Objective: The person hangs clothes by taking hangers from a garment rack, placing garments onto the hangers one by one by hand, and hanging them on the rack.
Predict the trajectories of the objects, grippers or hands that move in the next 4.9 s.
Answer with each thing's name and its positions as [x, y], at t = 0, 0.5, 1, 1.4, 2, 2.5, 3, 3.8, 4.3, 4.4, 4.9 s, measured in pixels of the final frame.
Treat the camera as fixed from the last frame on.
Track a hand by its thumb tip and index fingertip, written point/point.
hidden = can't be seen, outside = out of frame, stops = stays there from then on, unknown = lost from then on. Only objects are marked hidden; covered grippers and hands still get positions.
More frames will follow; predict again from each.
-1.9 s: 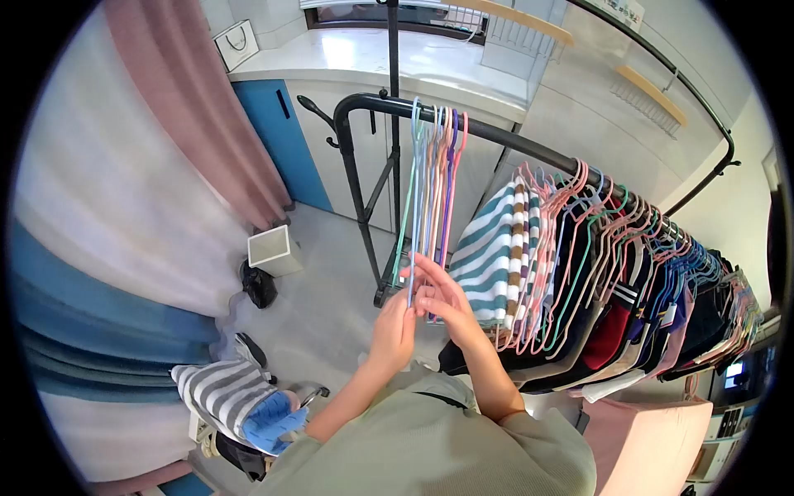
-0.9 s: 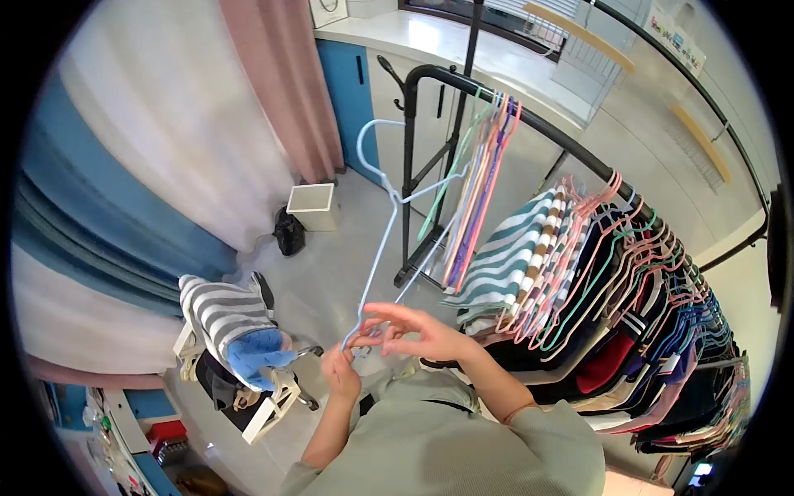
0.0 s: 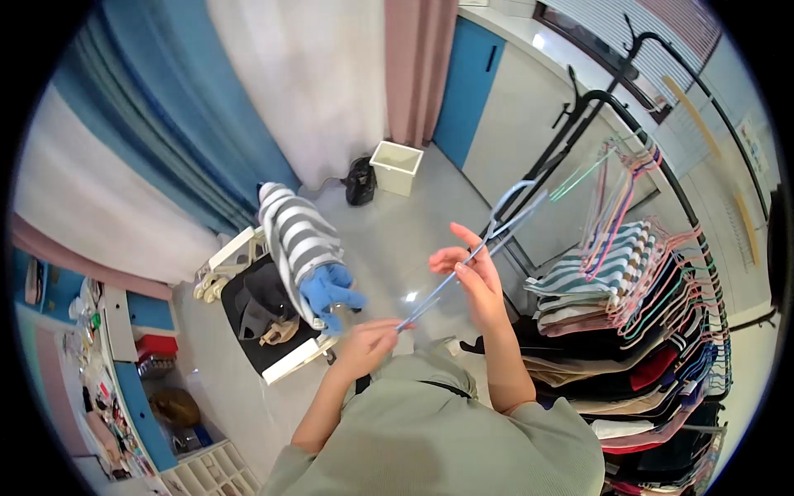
light blue hanger: [478, 252] [339, 252] [333, 242] [343, 212] [320, 220] [332, 234] [341, 275] [417, 312] [490, 285] [495, 281] [527, 263]
gray and white striped towel: [298, 236] [298, 236] [298, 236] [299, 235] [300, 241] [311, 273] [384, 325] [408, 262] [450, 293] [478, 304] [505, 306]
left hand: [393, 334]/[404, 328] [323, 335]/[323, 323] [307, 283]/[302, 265] [324, 257]/[324, 241] [271, 240]/[273, 240] [250, 289]/[240, 280] [366, 331]/[369, 305] [364, 254]/[392, 242] [459, 255]/[441, 234] [475, 282]/[468, 249] [495, 288]/[497, 277]
right hand: [456, 267]/[454, 225] [343, 266]/[335, 260] [339, 243]/[335, 251] [347, 215]/[344, 220] [302, 262]/[308, 233] [341, 255]/[351, 253] [354, 296]/[360, 283] [435, 309]/[429, 302] [509, 282]/[509, 289] [515, 278]/[513, 281] [546, 259]/[537, 261]

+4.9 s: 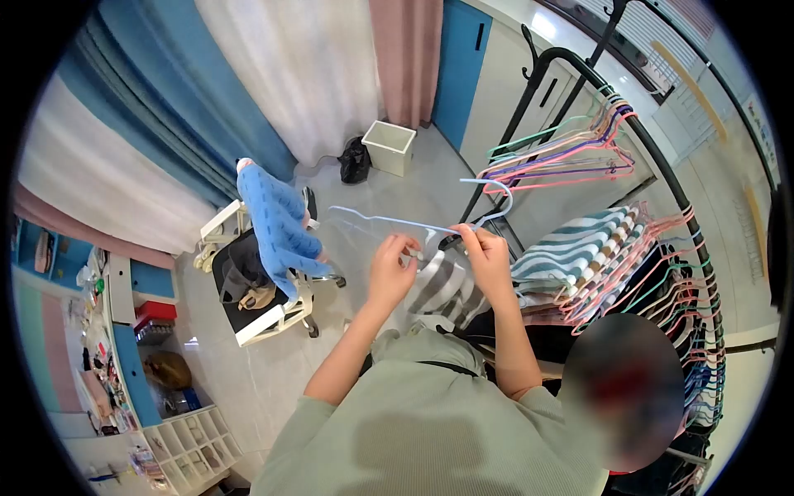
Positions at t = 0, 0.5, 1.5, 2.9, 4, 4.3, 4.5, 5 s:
light blue hanger: [440, 232] [448, 223] [447, 234] [444, 245] [317, 209] [303, 211] [304, 212] [338, 266]
gray and white striped towel: [444, 285] [449, 275] [422, 281] [403, 284] [324, 275] [315, 266] [313, 270] [307, 298]
left hand: [413, 259]/[413, 248] [433, 285]/[426, 266] [381, 251]/[378, 244] [332, 241]/[311, 239] [253, 256]/[258, 267] [237, 248]/[243, 259] [237, 241]/[241, 253] [267, 244]/[267, 248]
right hand: [462, 229]/[457, 232] [470, 220]/[458, 221] [465, 231]/[458, 230] [474, 239]/[463, 241] [397, 247]/[406, 244] [409, 239]/[407, 244] [415, 250]/[415, 259] [402, 302]/[405, 298]

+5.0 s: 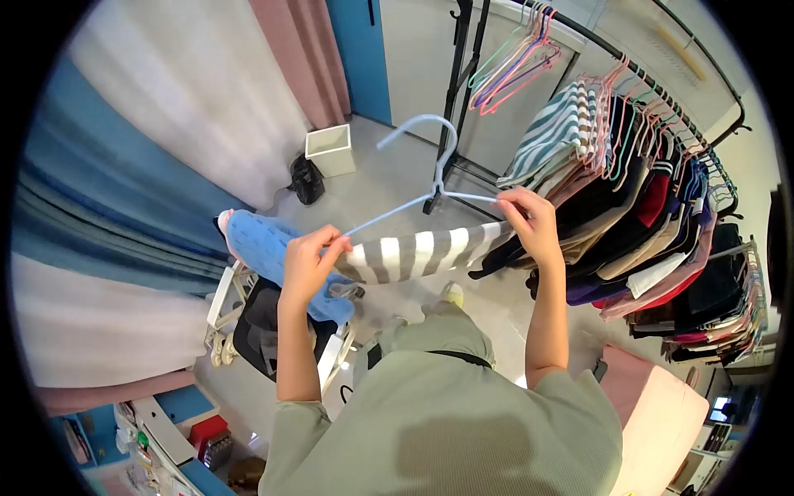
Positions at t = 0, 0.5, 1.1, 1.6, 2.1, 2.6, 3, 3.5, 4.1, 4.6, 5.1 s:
light blue hanger: [432, 208] [453, 181] [478, 203] [516, 183] [545, 117] [567, 87] [575, 83] [589, 93] [598, 99] stops
gray and white striped towel: [422, 254] [427, 238] [470, 216] [490, 191] [506, 141] [538, 110] [541, 110] [553, 120] stops
left hand: [338, 238]/[338, 244] [357, 231]/[350, 212] [467, 320]/[461, 325] [490, 278]/[497, 261] [529, 199]/[527, 182] [557, 149]/[554, 137] [575, 159]/[573, 146] [580, 155]/[577, 137] [598, 160]/[592, 141] [543, 103]/[539, 90] [515, 101]/[513, 74]
right hand: [503, 203]/[502, 200] [511, 233]/[497, 225] [472, 245]/[465, 227] [513, 219]/[507, 193] [530, 164]/[533, 140] [560, 117]/[560, 101] [574, 127]/[573, 106] [589, 121]/[599, 103] [600, 135]/[621, 115] [584, 122]/[601, 96] [522, 105]/[530, 85]

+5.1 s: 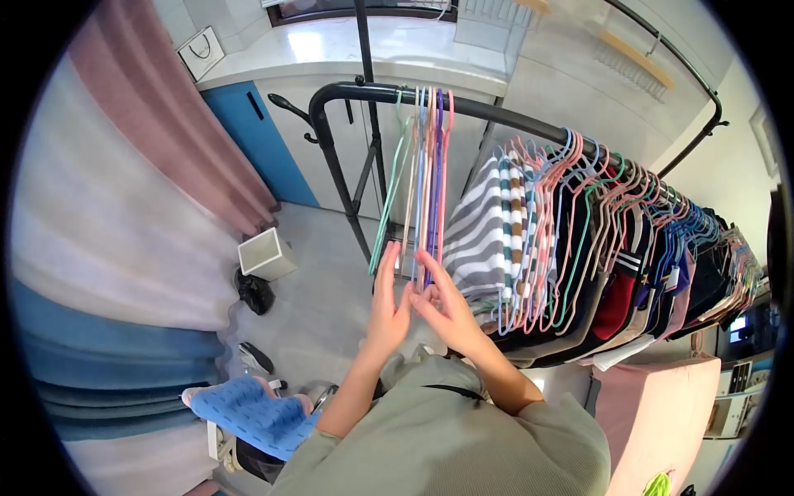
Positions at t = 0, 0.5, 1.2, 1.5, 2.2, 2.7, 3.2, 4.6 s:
peach hanger: [412, 186] [404, 194] [380, 189] [354, 223] [283, 294] [331, 233] [382, 167] [384, 184]
light blue hanger: [422, 192] [422, 192] hidden hidden hidden hidden hidden [399, 185]
left hand: [407, 285]/[396, 247] [401, 269]/[400, 259] [376, 279]/[386, 282] [345, 326]/[357, 331] [305, 395]/[320, 397] [324, 322]/[339, 322] [361, 241]/[371, 242] [386, 267]/[380, 263]
right hand: [415, 301]/[424, 253] [408, 286]/[419, 239] [426, 302]/[427, 252] [430, 319]/[424, 269] [413, 338]/[389, 312] [388, 301]/[390, 246] [410, 275]/[419, 222] [412, 294]/[420, 243]

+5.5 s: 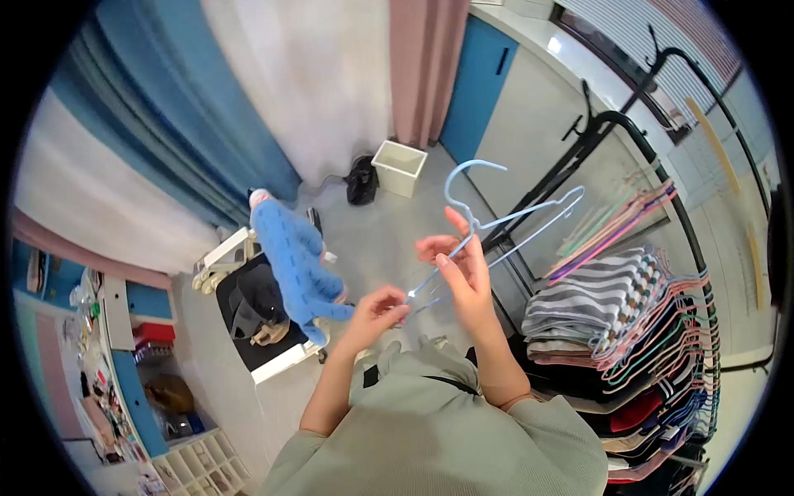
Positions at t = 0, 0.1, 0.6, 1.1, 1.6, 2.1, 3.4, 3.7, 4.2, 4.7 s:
light blue hanger: [484, 242] [449, 239] [316, 262] [295, 219] [282, 185] [275, 193] [315, 193] [307, 214] [337, 208] [383, 223]
blue towel: [295, 263] [295, 263] [295, 263] [295, 263] [297, 267] [300, 275] [299, 269] [288, 293] [272, 256] [267, 257]
plain pink towel: hidden hidden hidden hidden hidden [258, 213] [255, 230] [256, 243] [199, 224] [114, 272]
left hand: [406, 310]/[404, 306] [396, 321]/[397, 318] [319, 325]/[326, 321] [256, 254]/[261, 252] [251, 205]/[253, 203] [263, 226]/[258, 218] [244, 262]/[240, 255] [244, 265]/[250, 269] [161, 230]/[173, 221] [73, 296]/[76, 277]
right hand: [438, 258]/[450, 211] [404, 264]/[411, 218] [325, 269]/[317, 265] [295, 223]/[291, 226] [281, 190]/[280, 193] [272, 204]/[271, 198] [294, 232]/[292, 219] [306, 251]/[299, 237] [311, 222]/[316, 219] [365, 227]/[364, 219]

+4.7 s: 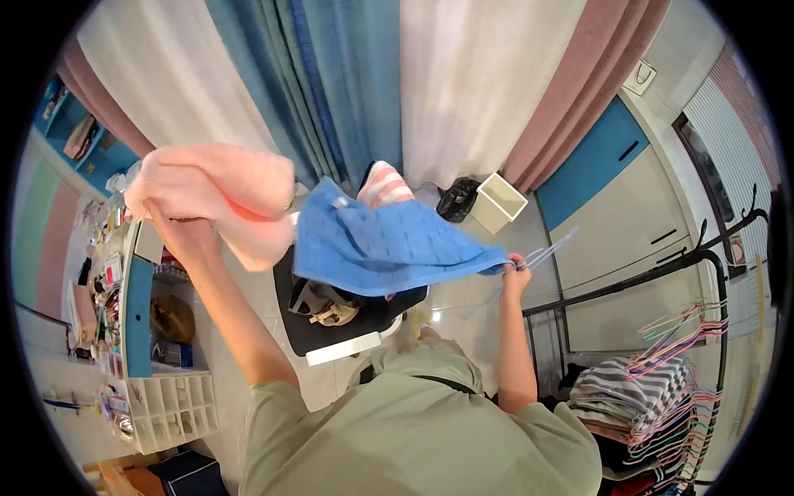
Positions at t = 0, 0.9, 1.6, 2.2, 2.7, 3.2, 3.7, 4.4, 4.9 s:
light blue hanger: [521, 267] [496, 302] [575, 359] [596, 360] [619, 363] [599, 363] [566, 393] [600, 354] [625, 335]
blue towel: [378, 246] [422, 250] stops
plain pink towel: [223, 196] [384, 335] [543, 356] [584, 376] [568, 381] [574, 401] [591, 369] [584, 396] [590, 363]
left hand: [146, 201]/[157, 175] [364, 377]/[352, 270] [555, 383]/[563, 301] [575, 383]/[571, 346] [554, 370]/[560, 354] [571, 375]/[582, 368] [566, 359]/[587, 341] [574, 368]/[583, 353] [557, 388]/[561, 367]
right hand: [503, 263]/[506, 256] [474, 325]/[476, 307] [554, 354]/[558, 341] [585, 388]/[591, 376] [629, 373]/[619, 369] [609, 370]/[601, 364] [580, 392]/[567, 394] [607, 359]/[599, 352] [632, 333]/[619, 329]

